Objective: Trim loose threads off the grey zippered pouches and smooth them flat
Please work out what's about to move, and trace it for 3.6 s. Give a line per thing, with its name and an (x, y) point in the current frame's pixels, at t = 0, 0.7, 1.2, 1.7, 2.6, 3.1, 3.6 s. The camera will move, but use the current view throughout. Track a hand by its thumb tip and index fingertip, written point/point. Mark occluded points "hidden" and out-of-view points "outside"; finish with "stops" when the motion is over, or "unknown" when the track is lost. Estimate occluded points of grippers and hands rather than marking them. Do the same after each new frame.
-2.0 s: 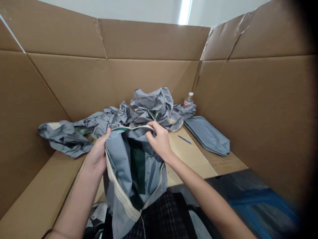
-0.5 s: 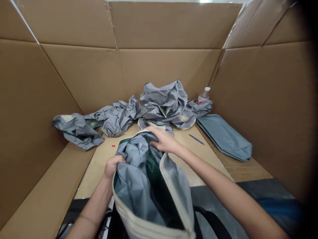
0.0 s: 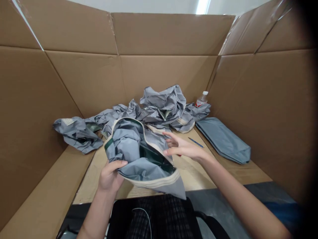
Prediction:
grey zippered pouch with green trim: (150, 176) (148, 162) (153, 169) (152, 169) (151, 181) (146, 178) (139, 178)
right hand: (161, 153)/(160, 133) (172, 146)/(171, 147) (171, 133)/(174, 139) (166, 136)/(162, 128) (166, 140)/(176, 149) (158, 135)/(169, 145) (161, 148)/(160, 148)

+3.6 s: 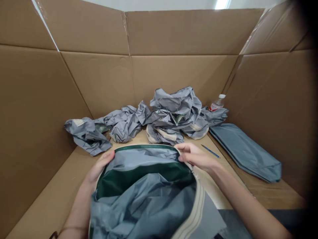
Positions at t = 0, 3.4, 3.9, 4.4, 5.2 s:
grey zippered pouch with green trim: (152, 194) (142, 181) (146, 179) (150, 178) (144, 179)
left hand: (118, 152)/(121, 153) (106, 153)/(111, 156) unknown
right hand: (176, 159)/(175, 159) (178, 145)/(177, 148) unknown

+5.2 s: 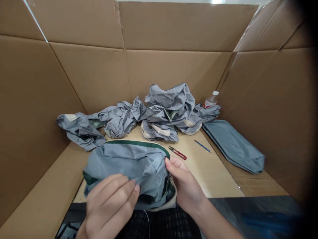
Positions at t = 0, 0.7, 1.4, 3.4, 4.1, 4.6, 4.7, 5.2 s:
grey zippered pouch with green trim: (133, 170) (146, 173) (138, 163) (136, 156) (134, 158) (134, 163) stops
left hand: (130, 187)/(138, 192) (136, 187)/(136, 178) (137, 194)/(149, 184) (91, 181)/(92, 175) (113, 173)/(113, 160) (125, 172)/(131, 172) (126, 173)/(132, 172) (129, 177)/(133, 171)
right hand: (164, 160)/(155, 168) (155, 170)/(151, 169) (152, 174)/(147, 180) (163, 147)/(159, 145) (160, 157)/(153, 164) (155, 164)/(153, 168) (155, 165)/(152, 168) (154, 165)/(148, 165)

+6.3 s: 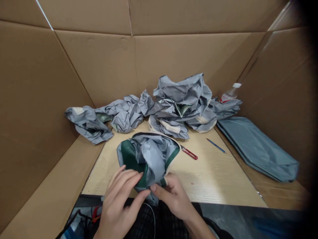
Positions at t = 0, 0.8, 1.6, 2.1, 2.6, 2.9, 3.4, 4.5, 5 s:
grey zippered pouch with green trim: (148, 163) (145, 168) (149, 178) (147, 180) (145, 179) (146, 183) (146, 181) (123, 168) (100, 162)
left hand: (141, 185)/(141, 176) (150, 190)/(152, 185) (144, 171)/(152, 168) (147, 167)/(144, 174) (146, 151)/(145, 132) (151, 152)/(158, 147) (143, 145)/(139, 144) (104, 166)/(114, 163) (114, 166)/(118, 159)

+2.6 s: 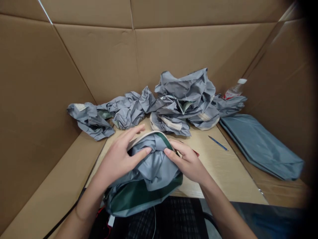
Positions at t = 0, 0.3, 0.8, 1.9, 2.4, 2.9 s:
grey zippered pouch with green trim: (146, 174) (147, 178) (147, 177) (125, 163) (102, 158) (114, 191)
left hand: (147, 147)/(146, 129) (152, 148)/(159, 143) (144, 141)/(140, 140) (105, 161)/(115, 158) (115, 161)/(120, 154) (101, 181)/(107, 163)
right hand: (164, 148)/(163, 153) (162, 142)/(166, 151) (160, 140)/(172, 136) (141, 131)/(137, 130) (122, 153)/(131, 138) (127, 195)/(133, 195)

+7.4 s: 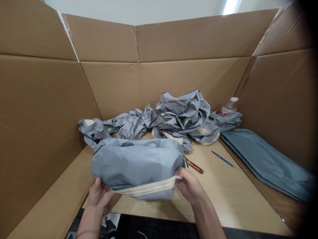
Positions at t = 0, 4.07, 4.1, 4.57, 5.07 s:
grey zippered pouch with green trim: (138, 167) (139, 168) (141, 169) (144, 174) (149, 170)
left hand: (101, 173)/(111, 166) (88, 161)/(102, 151) (89, 161)/(104, 151) (115, 159)/(121, 152) (148, 178)/(149, 169)

